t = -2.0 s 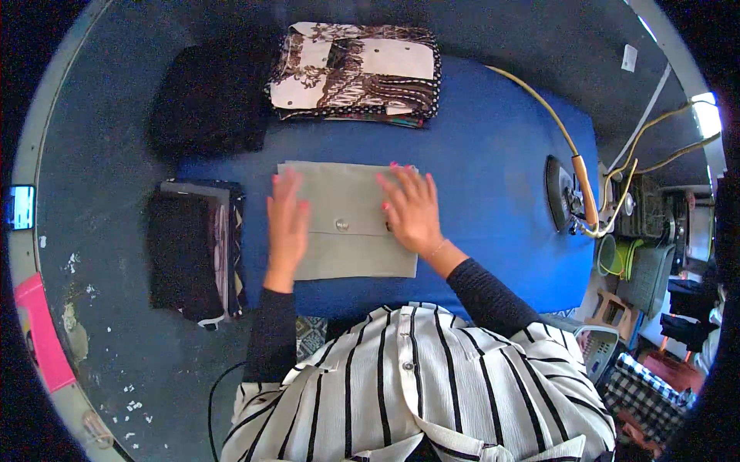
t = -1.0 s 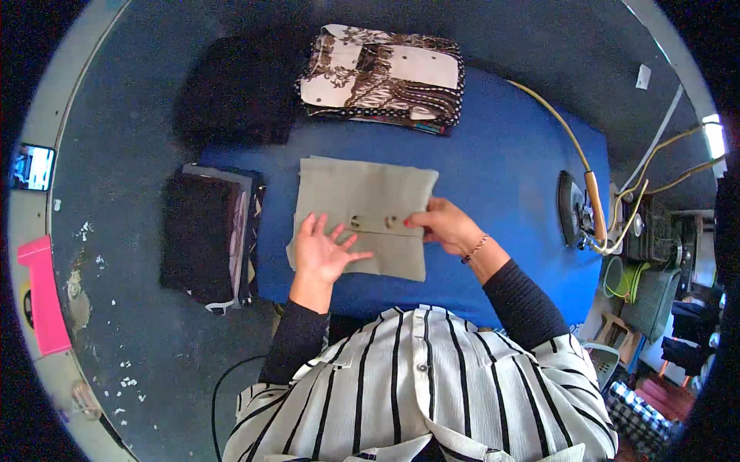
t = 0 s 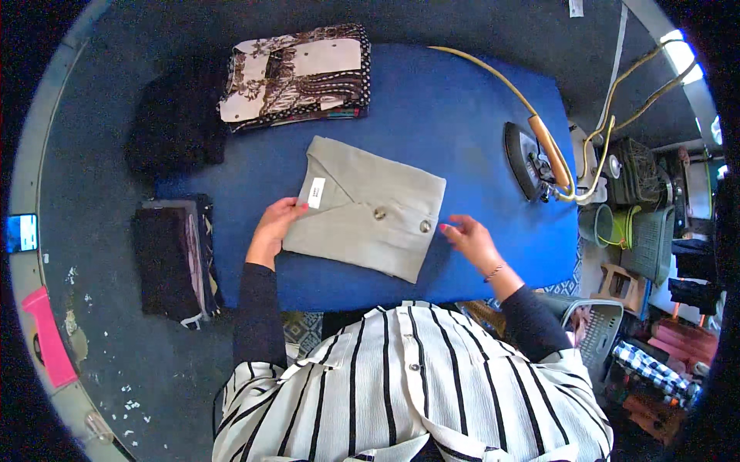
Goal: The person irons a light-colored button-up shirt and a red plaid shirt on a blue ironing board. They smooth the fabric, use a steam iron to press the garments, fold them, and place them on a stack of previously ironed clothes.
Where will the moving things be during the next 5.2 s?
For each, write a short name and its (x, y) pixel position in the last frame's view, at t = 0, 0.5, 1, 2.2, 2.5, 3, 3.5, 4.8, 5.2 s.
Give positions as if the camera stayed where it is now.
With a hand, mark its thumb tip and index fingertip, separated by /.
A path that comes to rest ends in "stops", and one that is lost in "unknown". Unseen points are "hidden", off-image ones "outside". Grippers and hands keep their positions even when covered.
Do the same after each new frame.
folded light gray buttoned shirt: (365, 209) (338, 192) (294, 77) (294, 70) stops
red plaid shirt: hidden hidden hidden hidden hidden hidden hidden (500, 332) (485, 327)
navy garment with pink trim: hidden hidden hidden (564, 347) (564, 347) (543, 342) (585, 360) (583, 354) (583, 354)
left hand: (303, 208)/(303, 201) (265, 188)/(272, 157) (239, 95)/(236, 82) (394, 200)/(398, 173) (444, 275)/(468, 240) (444, 248)/(448, 214) (444, 241)/(440, 206) (489, 263)/(497, 244) (523, 346)/(531, 343)
right hand: (440, 231)/(448, 222) (412, 180)/(419, 145) (344, 54)/(360, 40) (459, 191)/(472, 168) (547, 280)/(560, 269) (539, 358)/(544, 354) (581, 361)/(591, 362) (499, 346)/(493, 347) (487, 337)/(493, 334)

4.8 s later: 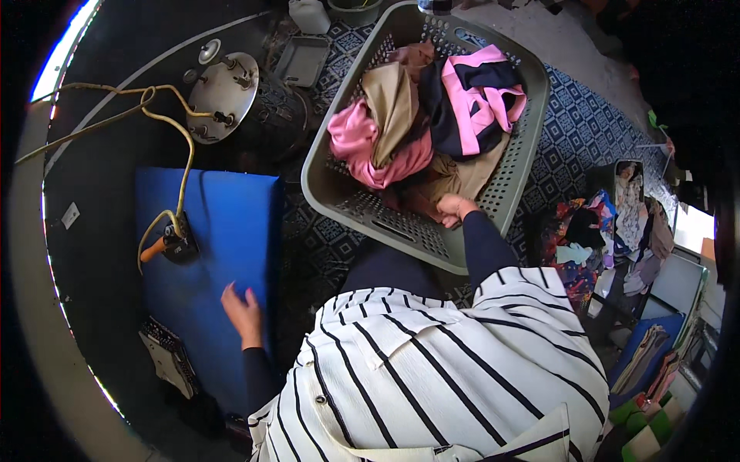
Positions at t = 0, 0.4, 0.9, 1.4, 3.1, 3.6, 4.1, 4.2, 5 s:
red plaid shirt: (419, 206) (423, 206) (429, 195) (440, 341) (232, 338) (239, 327) (213, 347) (219, 345) (160, 432)
steam iron with wooden handle: (173, 241) (173, 241) (173, 241) (173, 241) (174, 241) (158, 230) (146, 236) stops
left hand: (255, 291)/(238, 282) (369, 255)/(373, 238) (374, 268)/(369, 246) (423, 251)/(411, 188) (259, 405)/(267, 402) (256, 396)/(256, 385) (249, 398)/(249, 392) (251, 399)/(252, 395) outside
right hand: (437, 211)/(439, 216) (438, 207)/(439, 194) (446, 188)/(447, 185) unknown

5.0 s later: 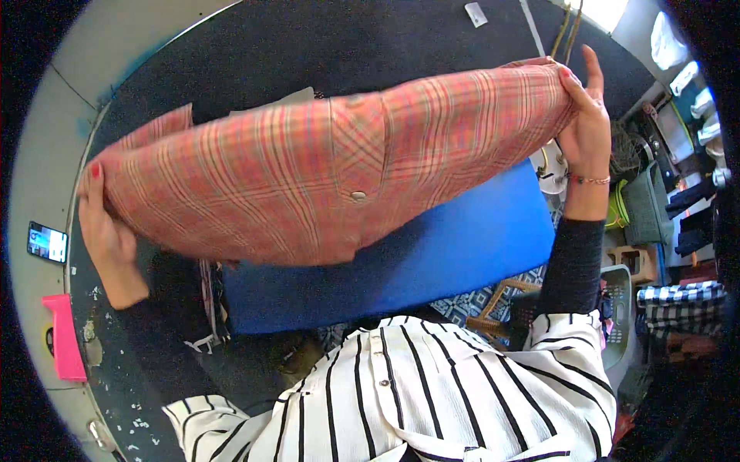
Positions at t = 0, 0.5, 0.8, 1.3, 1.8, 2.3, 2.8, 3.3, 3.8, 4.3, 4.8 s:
red plaid shirt: (335, 173) (482, 161) (577, 167) (452, 217) (432, 221) (439, 224) (398, 222) (382, 219) (389, 223) (398, 216) (385, 228)
left hand: (93, 172)/(101, 157) outside outside (353, 97)/(352, 98) (413, 147)/(427, 144) (402, 138)/(403, 138) (281, 131)/(284, 134) (280, 157)/(280, 152) (297, 242)/(300, 215) (286, 302)/(272, 295) (302, 334)/(301, 332)
right hand: (569, 77)/(572, 55) (679, 207)/(680, 194) unknown

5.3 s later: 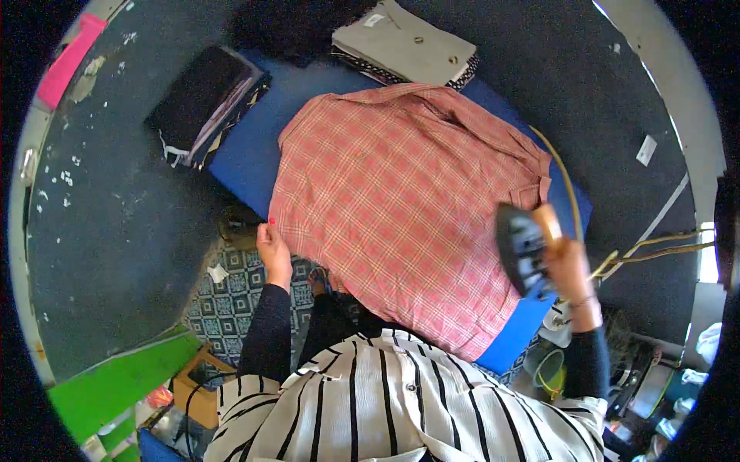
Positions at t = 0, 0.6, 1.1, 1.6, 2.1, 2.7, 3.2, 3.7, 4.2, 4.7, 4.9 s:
red plaid shirt: (405, 214) (389, 218) (402, 207) (395, 208) (387, 208) (410, 204) (414, 205) (417, 209) (396, 212) (393, 212) (404, 218)
steam iron with wooden handle: (528, 248) (313, 173) (451, 319) (434, 228) (390, 131) (508, 241) (497, 253) (549, 270) (460, 174) (533, 197) (551, 213)
left hand: (272, 221)/(277, 231) (279, 216)/(280, 219) (328, 188)/(325, 157) (317, 179)/(308, 149) (317, 185)/(308, 151) (313, 186)/(306, 150) (308, 183)/(302, 150) (304, 179)/(293, 149) (274, 223)/(266, 224) (277, 218)/(269, 223) (272, 215)/(271, 219)
right hand: (543, 252)/(547, 245) (320, 159)/(328, 151) (465, 332)/(463, 316) (453, 230)/(459, 225) (400, 113)/(409, 112) (519, 236)/(522, 242) (514, 258)/(517, 262) (560, 266)/(562, 272) (474, 169)/(479, 163) (545, 185)/(554, 172) (559, 201)/(567, 186)

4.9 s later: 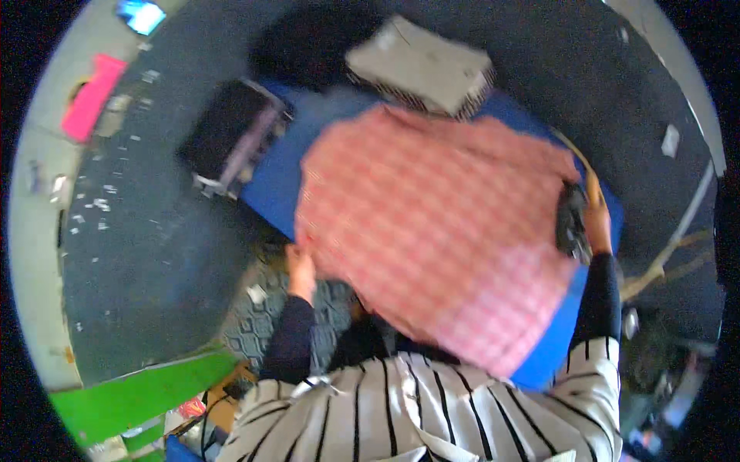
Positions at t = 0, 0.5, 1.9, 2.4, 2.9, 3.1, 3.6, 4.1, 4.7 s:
red plaid shirt: (434, 237) (433, 218) (447, 236) (447, 246) (456, 268) (487, 252) (491, 227) (497, 228) (491, 222)
steam iron with wooden handle: (578, 217) (403, 280) (599, 250) stops
left hand: (304, 242)/(303, 246) (306, 235)/(307, 234) (300, 300)/(306, 293) (287, 316)/(295, 312) (238, 256)/(263, 251) (262, 190)/(279, 170) (318, 141)/(331, 135) (339, 145)/(342, 129) (351, 98)/(356, 98)
right hand: (585, 204)/(591, 187) (413, 288)/(412, 279) (495, 371)/(490, 372) (489, 373)/(494, 367) (495, 381)/(502, 375) (538, 346)/(541, 341) (500, 339)/(514, 329) (544, 303)/(550, 294) (552, 281)/(562, 273)

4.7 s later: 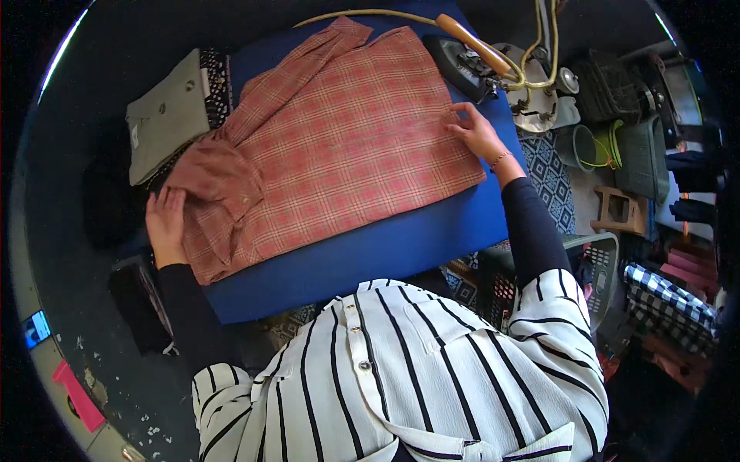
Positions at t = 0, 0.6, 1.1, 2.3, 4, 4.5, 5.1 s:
red plaid shirt: (335, 150) (297, 163) (298, 165) (297, 167) (305, 158) (311, 170) (276, 172)
steam iron with wooden handle: (465, 62) (465, 62) (465, 62) (465, 62) (465, 62) (469, 57) (277, 239)
left hand: (160, 197)/(166, 188) (184, 216)/(192, 218) (201, 247)/(201, 252) (286, 263)/(275, 239) (312, 235)/(292, 209) (222, 272)/(220, 275) (226, 266)/(218, 270)
right hand: (451, 130)/(455, 113) (453, 117)/(452, 95) (468, 132)/(460, 99) (460, 140)/(456, 113) (448, 114)/(453, 87) (468, 49)/(470, 48) (275, 240)/(270, 225)

